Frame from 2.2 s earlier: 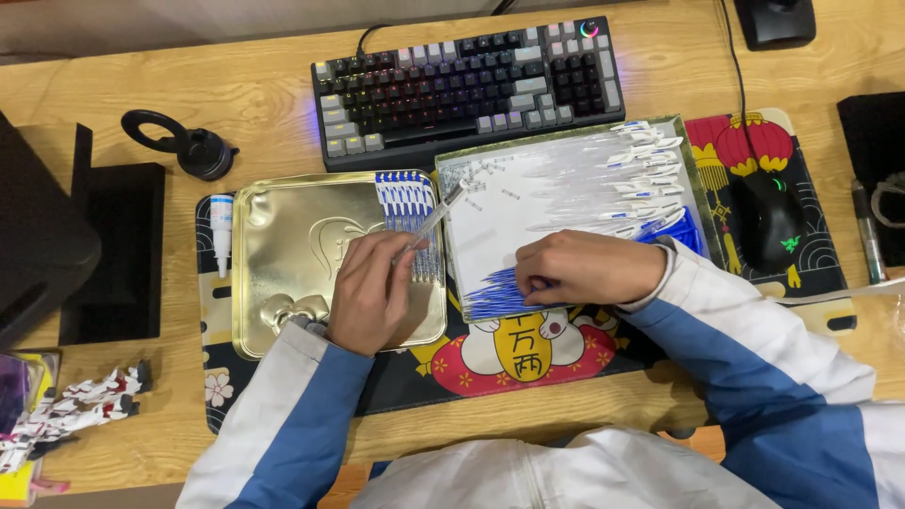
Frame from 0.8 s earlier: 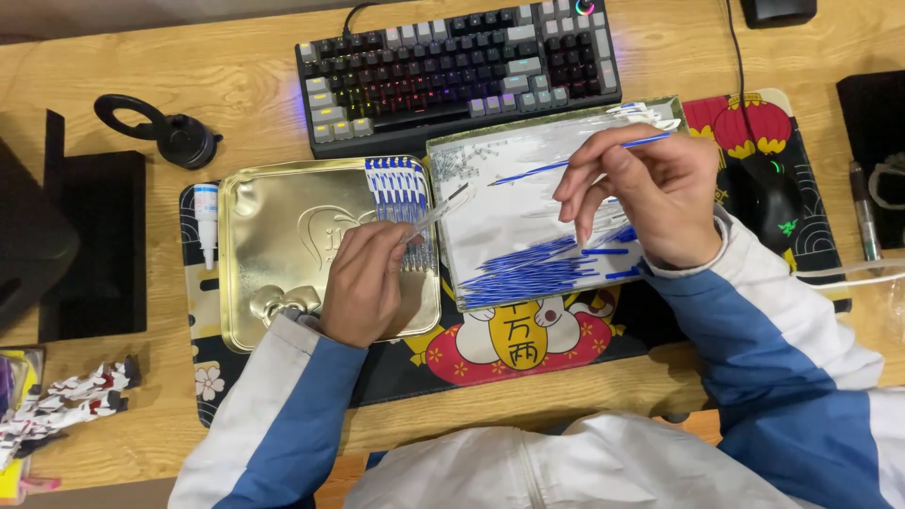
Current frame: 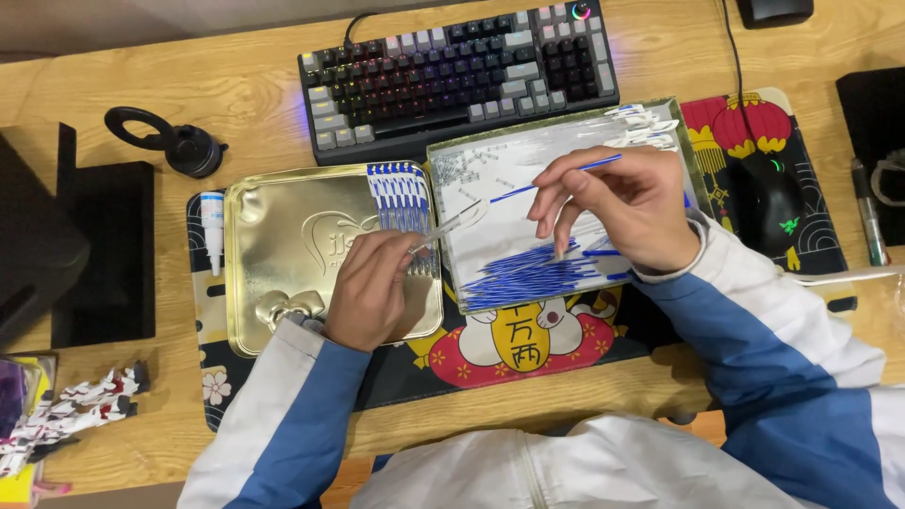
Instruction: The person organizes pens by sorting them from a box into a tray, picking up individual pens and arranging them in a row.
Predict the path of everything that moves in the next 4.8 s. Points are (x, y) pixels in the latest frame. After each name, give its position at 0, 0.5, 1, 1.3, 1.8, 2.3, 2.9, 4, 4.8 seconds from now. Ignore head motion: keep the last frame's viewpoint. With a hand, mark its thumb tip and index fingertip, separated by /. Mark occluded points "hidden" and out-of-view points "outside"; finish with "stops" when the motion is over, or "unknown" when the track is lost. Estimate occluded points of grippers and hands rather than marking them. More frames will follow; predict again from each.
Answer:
clear pen barrel with white clip: (443, 229) (443, 226) (421, 213) (427, 217) (433, 226) (437, 226) (458, 243) (463, 244) (476, 247)
blue pen plunger: hidden hidden hidden hidden (638, 240) (646, 234) (625, 232) (538, 230) (551, 223)
left hand: (402, 255)/(421, 239) (400, 254)/(419, 238) (394, 250)/(411, 246) (409, 254)/(416, 246) (417, 255)/(416, 243) (417, 256)/(417, 242) (427, 262)/(426, 247) (413, 258)/(421, 248) (425, 264)/(435, 251)
right hand: (563, 173)/(541, 184) (586, 160)/(561, 173) (550, 245)/(521, 217) (644, 246)/(634, 226) (646, 253)/(636, 234) (653, 247)/(642, 227) (598, 241)/(581, 217) (531, 237)/(512, 234) (526, 234)/(530, 225)

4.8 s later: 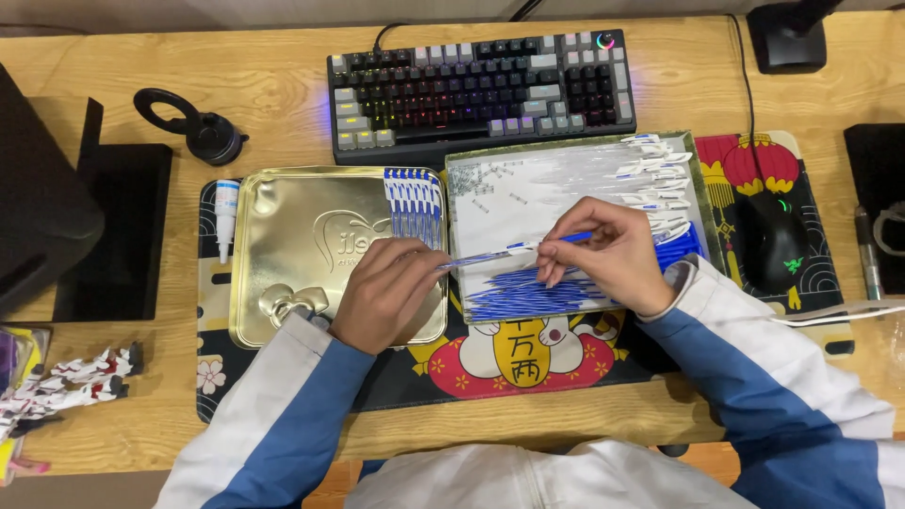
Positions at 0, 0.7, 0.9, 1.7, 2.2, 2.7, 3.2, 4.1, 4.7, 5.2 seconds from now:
clear pen barrel with white clip: (489, 257) (494, 262) (496, 267) (503, 279) (377, 194) (351, 224) (343, 222) (390, 219) (388, 223) hidden
blue pen plunger: (566, 240) (552, 257) (554, 263) hidden hidden hidden hidden hidden hidden hidden
clear pen barrel with white clip: hidden hidden hidden hidden hidden hidden hidden (621, 163) (618, 167) (501, 259)
left hand: (437, 270)/(449, 257) (432, 270)/(446, 261) (435, 273)/(447, 262) (449, 282)/(465, 269) (376, 242)/(370, 191) (376, 256)/(353, 207) (366, 240)/(331, 205) (392, 240)/(383, 199) (397, 239)/(380, 198) (410, 248)/(415, 203)
right hand: (540, 249)/(544, 240) (530, 274)/(515, 242) (571, 264)/(506, 257) (529, 282)/(509, 274) (546, 247)/(521, 213) (554, 251)/(517, 241) (544, 260)/(514, 266) (614, 182)/(611, 167) (612, 170)/(614, 162) (507, 262)/(492, 249)

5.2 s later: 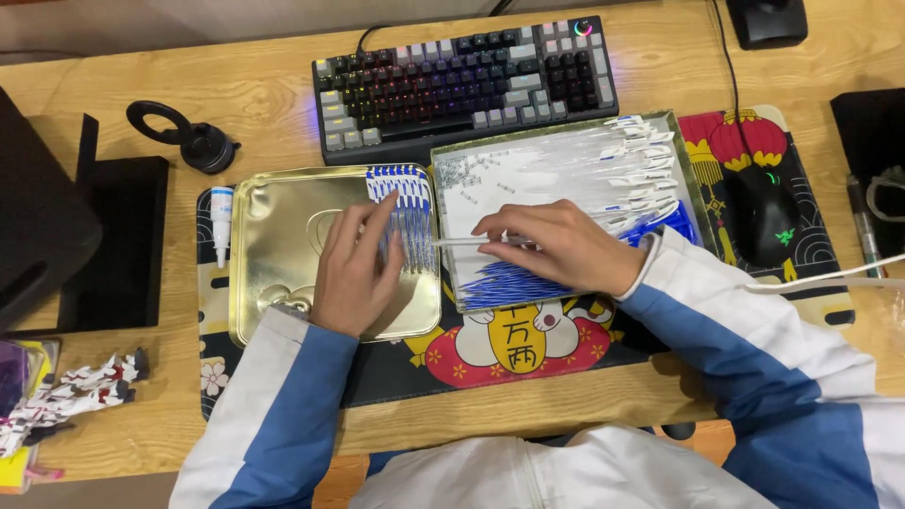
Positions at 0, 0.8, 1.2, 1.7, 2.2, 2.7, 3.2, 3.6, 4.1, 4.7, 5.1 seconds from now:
clear pen barrel with white clip: (484, 242) (467, 229) (476, 237) (475, 238) (466, 231) (463, 227) (457, 215) (457, 215) (457, 217) (412, 228) (426, 228)
left hand: (396, 238)/(398, 193) (420, 262)/(432, 244) (424, 263)/(436, 244) (424, 263)/(436, 243) (420, 260)/(430, 241) (418, 256)/(430, 238) (407, 249)/(420, 228) (408, 252)/(420, 230) (410, 253)/(422, 231) (399, 247)/(411, 237) (401, 248)/(414, 238)
right hand: (490, 245)/(474, 232) (507, 193)/(496, 183) (504, 222)/(488, 212) (514, 218)/(495, 208) (519, 209)/(519, 204) (517, 201)/(518, 199) (517, 177)/(513, 169) (514, 183)/(510, 175) (511, 191)/(507, 183) (502, 276)/(501, 265) (504, 275)/(504, 271)

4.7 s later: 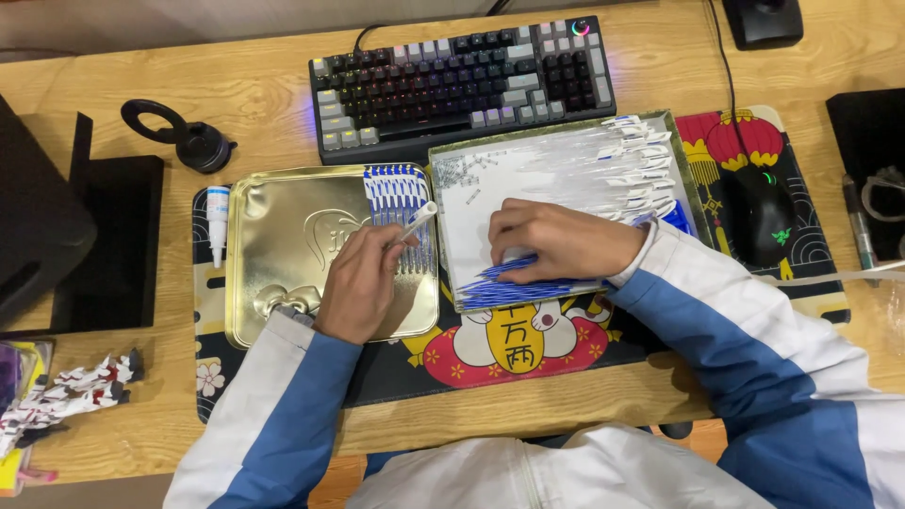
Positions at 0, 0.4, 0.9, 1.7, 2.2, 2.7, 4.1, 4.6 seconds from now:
clear pen barrel with white clip: (410, 228) (424, 228) (423, 224) (453, 234) stops
blue ink refill: (515, 264) (525, 259) (565, 197) (577, 194) (563, 182) (564, 183) hidden hidden
left hand: (397, 248)/(409, 237) (399, 249)/(412, 238) (399, 247)/(410, 236) (411, 258)/(426, 248) (412, 257)/(425, 248) (409, 257)/(423, 246) (417, 258)/(421, 246) (417, 259)/(420, 246)
right hand: (500, 276)/(500, 265) (502, 275)/(502, 271) (545, 181)/(535, 179) (525, 210)/(506, 218) (519, 208)/(501, 218) (523, 207)/(504, 216) (611, 247)/(622, 248) (640, 262)/(645, 259)

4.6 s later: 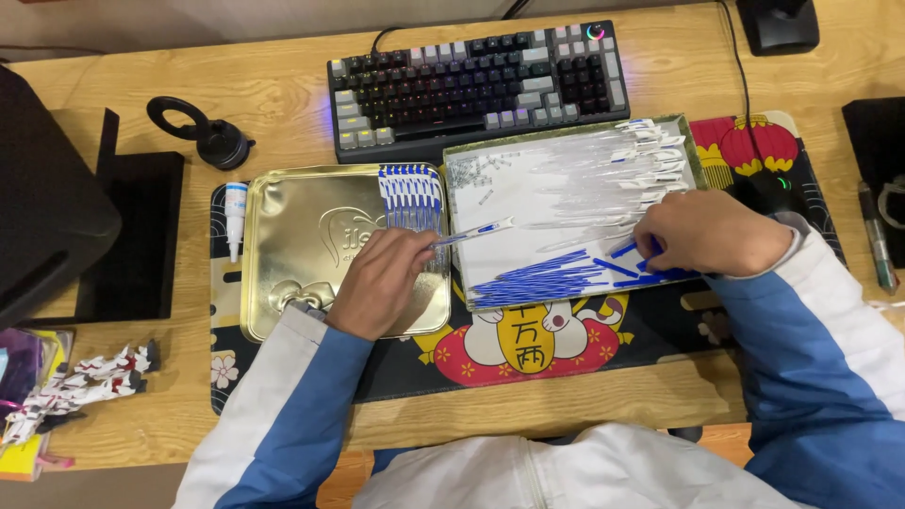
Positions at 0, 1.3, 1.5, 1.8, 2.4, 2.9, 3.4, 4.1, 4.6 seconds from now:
clear pen barrel with white clip: (468, 233) (478, 240) (479, 237) (479, 238) (483, 242) (485, 241) (485, 240) (488, 262) (488, 239)
blue pen plunger: (653, 246) (559, 214) (558, 214) (557, 217) (542, 225) (542, 227) (547, 226) (534, 264) (537, 228)
left hand: (430, 256)/(434, 243) (433, 262)/(442, 245) (430, 260)/(442, 245) (433, 259)/(445, 244) (432, 260)/(446, 245) (433, 260)/(445, 244) (434, 260)/(446, 245) (434, 267)/(451, 252) (432, 262)/(444, 248)
right hand: (651, 265)/(657, 263) (542, 227)/(527, 219) (538, 219)/(518, 223) (537, 219)/(520, 224) (542, 223)/(518, 226) (548, 224)/(523, 228) (537, 227)/(514, 226) (550, 262)/(488, 258) (566, 224)/(527, 223)

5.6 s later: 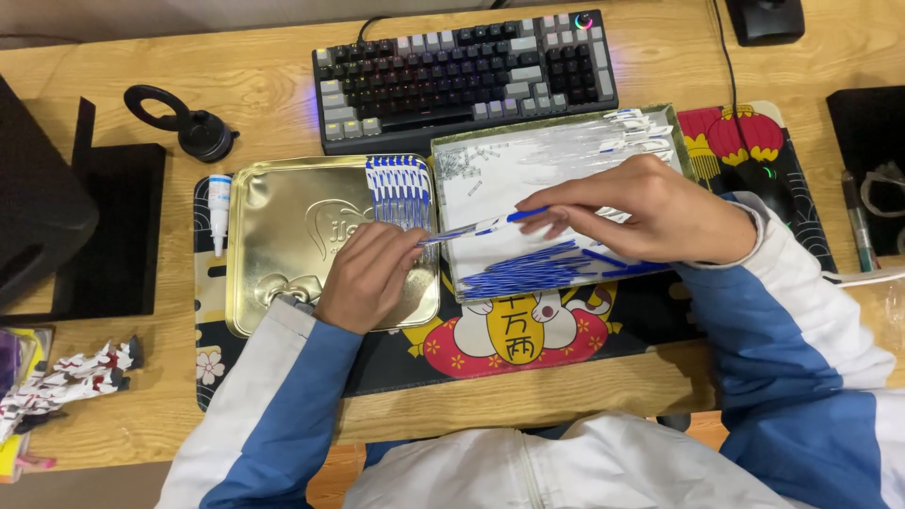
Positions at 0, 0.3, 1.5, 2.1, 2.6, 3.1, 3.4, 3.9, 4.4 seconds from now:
clear pen barrel with white clip: (478, 229) (476, 236) (488, 250) (333, 180) (348, 214) (368, 217) stops
left hand: (418, 250)/(427, 236) (422, 254)/(429, 234) (433, 260)/(445, 243) (350, 225)/(331, 171) (369, 247)/(338, 209) (387, 231)/(359, 208) (392, 230)/(359, 207) (391, 223)/(357, 199) (385, 221)/(353, 199)
right hand: (556, 219)/(516, 208) (549, 239)/(508, 223) (480, 257)/(464, 245) (525, 178)/(498, 136) (514, 202)/(485, 178) (514, 168)/(516, 167) (511, 175)/(513, 173) (509, 183)/(510, 178) (554, 181)/(552, 167)

